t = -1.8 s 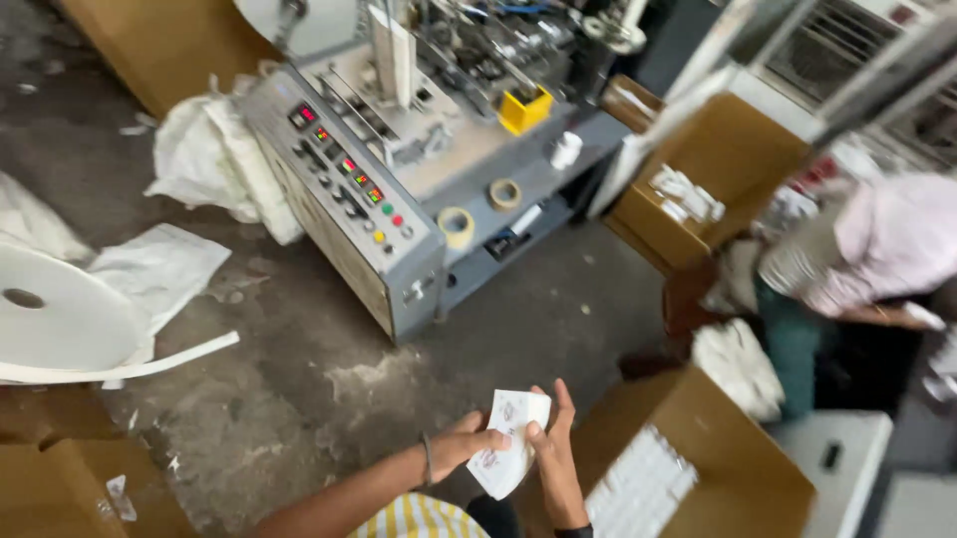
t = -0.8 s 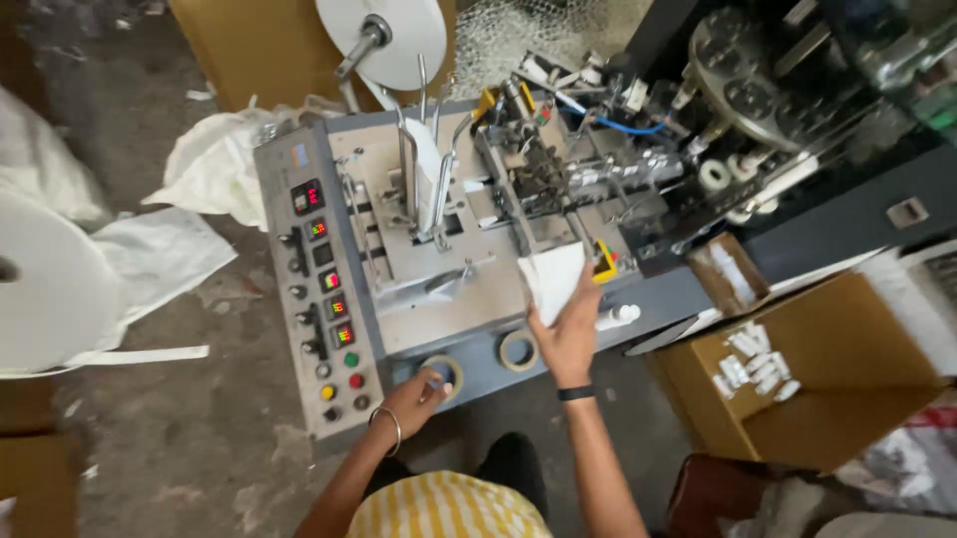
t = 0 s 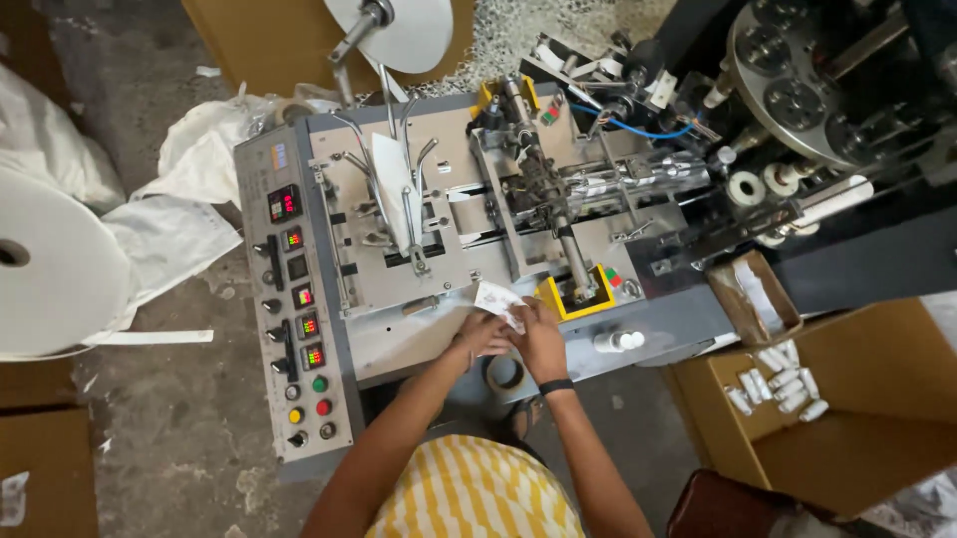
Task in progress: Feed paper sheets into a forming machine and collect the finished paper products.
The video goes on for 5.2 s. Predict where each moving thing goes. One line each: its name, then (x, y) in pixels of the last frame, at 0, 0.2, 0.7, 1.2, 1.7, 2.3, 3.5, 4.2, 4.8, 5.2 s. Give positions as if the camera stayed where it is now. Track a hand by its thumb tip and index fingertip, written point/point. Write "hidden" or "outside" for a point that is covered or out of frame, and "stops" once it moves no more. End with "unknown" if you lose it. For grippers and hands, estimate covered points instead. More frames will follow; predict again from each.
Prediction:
bundle of printed paper cup blanks: hidden hidden (450, 306) (401, 313) (438, 341) (428, 315) (447, 341) (414, 319) (437, 339) (451, 317)
left hand: (502, 317)/(506, 319) (496, 324)/(497, 329) (414, 268)/(437, 282) (354, 271)/(390, 292) (421, 364)/(431, 343) (395, 277)/(421, 289) (460, 314)/(464, 293) (357, 258)/(395, 299) (416, 362)/(423, 340) (429, 291)/(445, 287)
right hand: (511, 330)/(515, 308) (517, 329)/(517, 308) (453, 360)/(445, 307) (428, 338)/(429, 328) (509, 330)/(512, 308) (433, 370)/(426, 318) (494, 335)/(499, 298) (436, 340)/(432, 329) (511, 331)/(514, 307) (458, 354)/(459, 312)

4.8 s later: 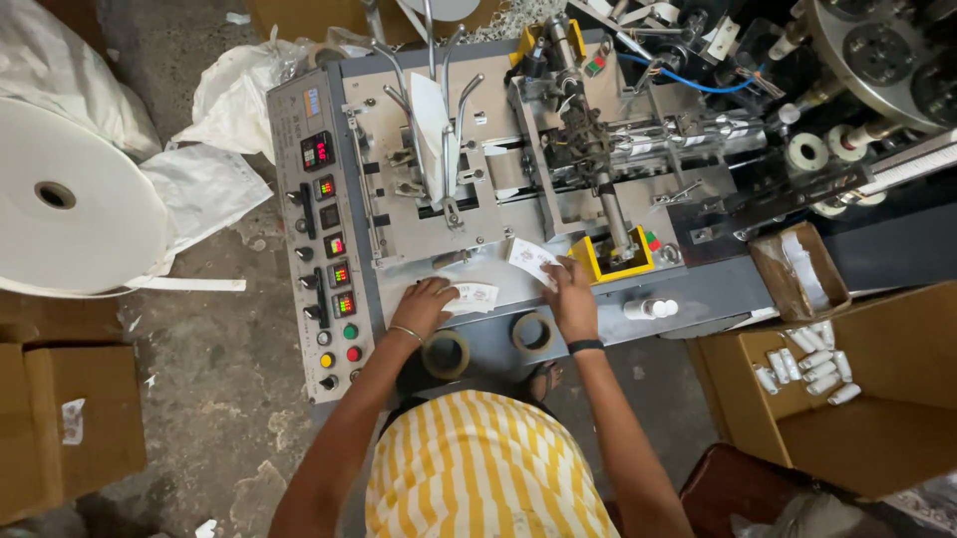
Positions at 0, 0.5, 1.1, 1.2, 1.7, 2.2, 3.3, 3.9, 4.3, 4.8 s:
bundle of printed paper cup blanks: (468, 297) (487, 273) (455, 267) (449, 267) (443, 296) (441, 300) (467, 275) (456, 291) (471, 292) (467, 279)
left hand: (448, 318)/(455, 296) (466, 245)/(483, 242) (389, 217)/(434, 243) (383, 226)/(428, 239) (399, 262)/(426, 278) (422, 253)/(446, 292) (430, 229)/(459, 254) (421, 244)/(444, 257) (447, 305)/(465, 286) (433, 240)/(460, 256)
right hand: (545, 292)/(551, 267) (495, 309)/(499, 266) (470, 298)/(470, 277) (462, 302)/(468, 267) (457, 327)/(467, 283) (446, 338)/(450, 316) (461, 324)/(488, 271) (473, 298)/(472, 265) (545, 285)/(548, 260) (473, 328)/(475, 276)

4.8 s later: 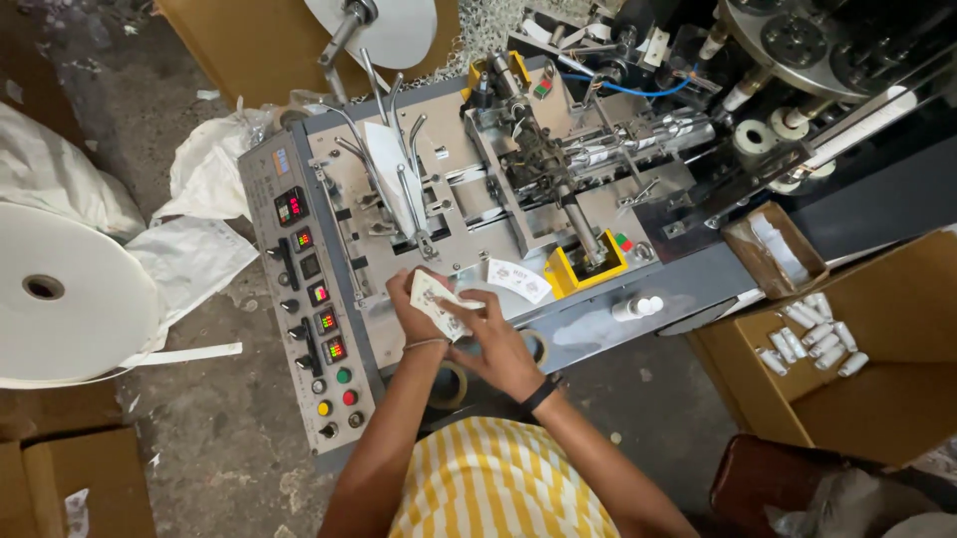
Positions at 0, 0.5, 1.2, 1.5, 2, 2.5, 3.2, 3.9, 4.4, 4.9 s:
bundle of printed paper cup blanks: (441, 305) (424, 304) (425, 320) (449, 316) (452, 318) (452, 320) (454, 314) (440, 308) (425, 320) (454, 314)
left hand: (404, 272)/(432, 284) (367, 279)/(419, 288) (396, 279)/(424, 319) (442, 330)/(438, 315) (435, 339)/(444, 308) (432, 277)/(454, 308) (436, 336)/(442, 317) (395, 269)/(429, 291) (388, 288)/(410, 309) (433, 334)/(440, 312)
right hand: (452, 351)/(445, 300) (439, 353)/(438, 294) (434, 364)/(439, 334) (467, 327)/(462, 295) (520, 297)/(526, 265) (436, 360)/(441, 304) (507, 297)/(510, 270) (444, 343)/(458, 292) (434, 351)/(436, 312) (525, 297)/(519, 274)

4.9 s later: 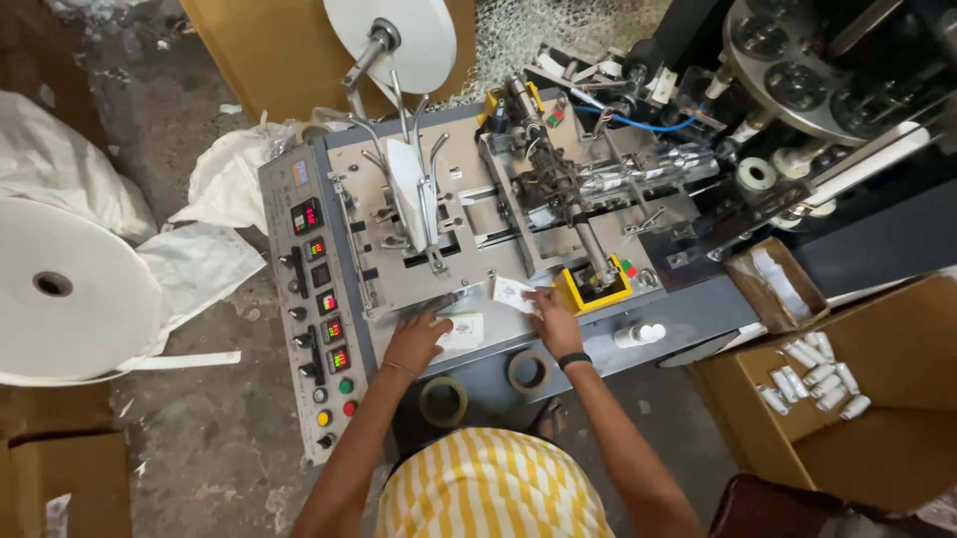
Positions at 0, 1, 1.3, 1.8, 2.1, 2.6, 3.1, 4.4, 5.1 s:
bundle of printed paper cup blanks: (461, 330) (467, 324) (454, 327) (464, 329) (450, 322) (462, 341) (427, 329) (466, 349) (436, 338)
left hand: (439, 349)/(448, 327) (448, 294)/(449, 325) (450, 345)/(445, 313) (466, 326)/(457, 298) (414, 282)/(443, 300) (464, 309)/(470, 346) (395, 299)/(422, 322) (451, 302)/(479, 340) (406, 299)/(436, 326)
right hand: (531, 317)/(527, 294) (447, 375)/(455, 366) (475, 335)/(463, 307) (520, 317)/(526, 285) (458, 363)/(453, 312) (440, 382)/(470, 362) (441, 366)/(437, 327) (446, 388)/(447, 353) (438, 376)/(436, 330)

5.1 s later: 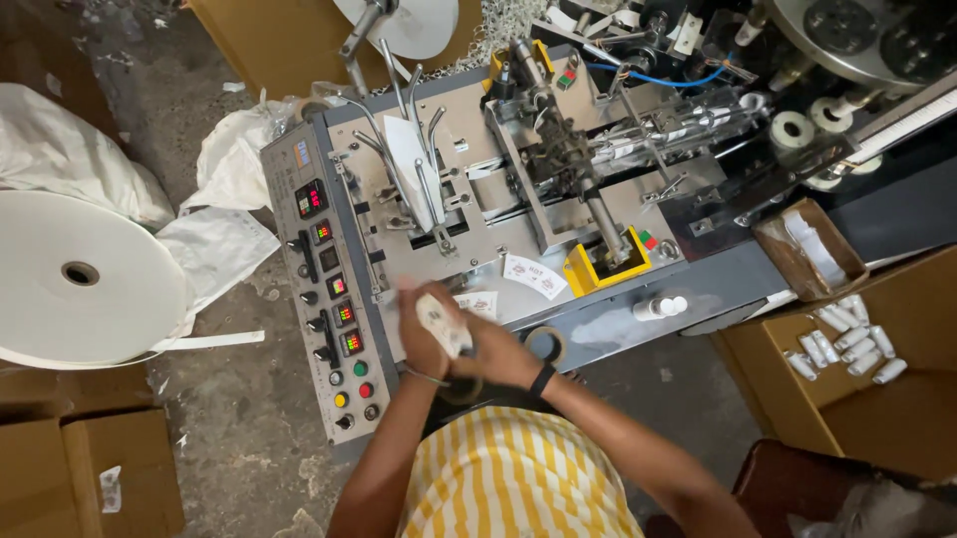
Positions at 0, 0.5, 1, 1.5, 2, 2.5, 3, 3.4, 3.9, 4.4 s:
stack of printed paper cup blanks: (534, 276) (534, 276) (534, 276) (534, 276) (534, 276) (534, 276) (534, 276) (534, 276) (528, 286) (509, 312)
bundle of printed paper cup blanks: (444, 324) (470, 311) (466, 308) (454, 309) (473, 311) (474, 309) (469, 318) (452, 309) (475, 310) (461, 310)
left hand: (412, 285)/(444, 313) (453, 327)/(461, 305) (463, 289)/(471, 275) (477, 290)/(476, 335) (460, 328)/(462, 305) (471, 319)/(460, 282) (444, 281)/(471, 316) (392, 282)/(431, 295) (457, 326)/(463, 302) (483, 318)/(476, 293)
right hand: (447, 364)/(444, 317) (535, 299)/(540, 275) (475, 348)/(468, 305) (462, 377)/(475, 367) (486, 310)/(488, 282) (531, 296)/(537, 265) (458, 368)/(473, 342) (463, 333)/(465, 287) (541, 312)/(547, 289) (528, 334)/(521, 310)

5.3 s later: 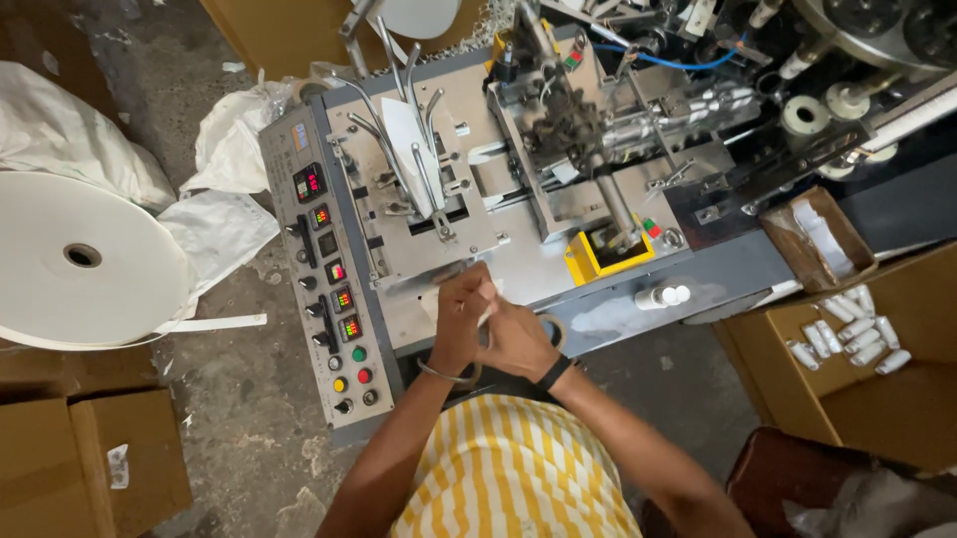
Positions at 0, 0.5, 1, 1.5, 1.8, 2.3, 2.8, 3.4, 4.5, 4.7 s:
stack of printed paper cup blanks: (487, 306) (466, 309) hidden hidden hidden hidden hidden hidden hidden hidden
bundle of printed paper cup blanks: (437, 302) (450, 298) (457, 295) (469, 305) (454, 295) (399, 287) (370, 286) (380, 300) (406, 296) (379, 306)
left hand: (486, 289)/(485, 309) (416, 291)/(440, 298) (457, 312)/(433, 289) (464, 351)/(447, 303) (465, 331)/(438, 275) (453, 321)/(401, 277) (453, 327)/(402, 275) (440, 323)/(421, 284) (450, 328)/(402, 280) (452, 326)/(412, 288)
right hand: (459, 345)/(474, 301) (489, 336)/(484, 293) (482, 320)/(474, 274) (501, 336)/(479, 284) (481, 331)/(471, 270) (440, 332)/(426, 264) (393, 309)/(391, 269) (415, 348)/(407, 279) (424, 251)/(416, 216) (391, 299)/(385, 267)

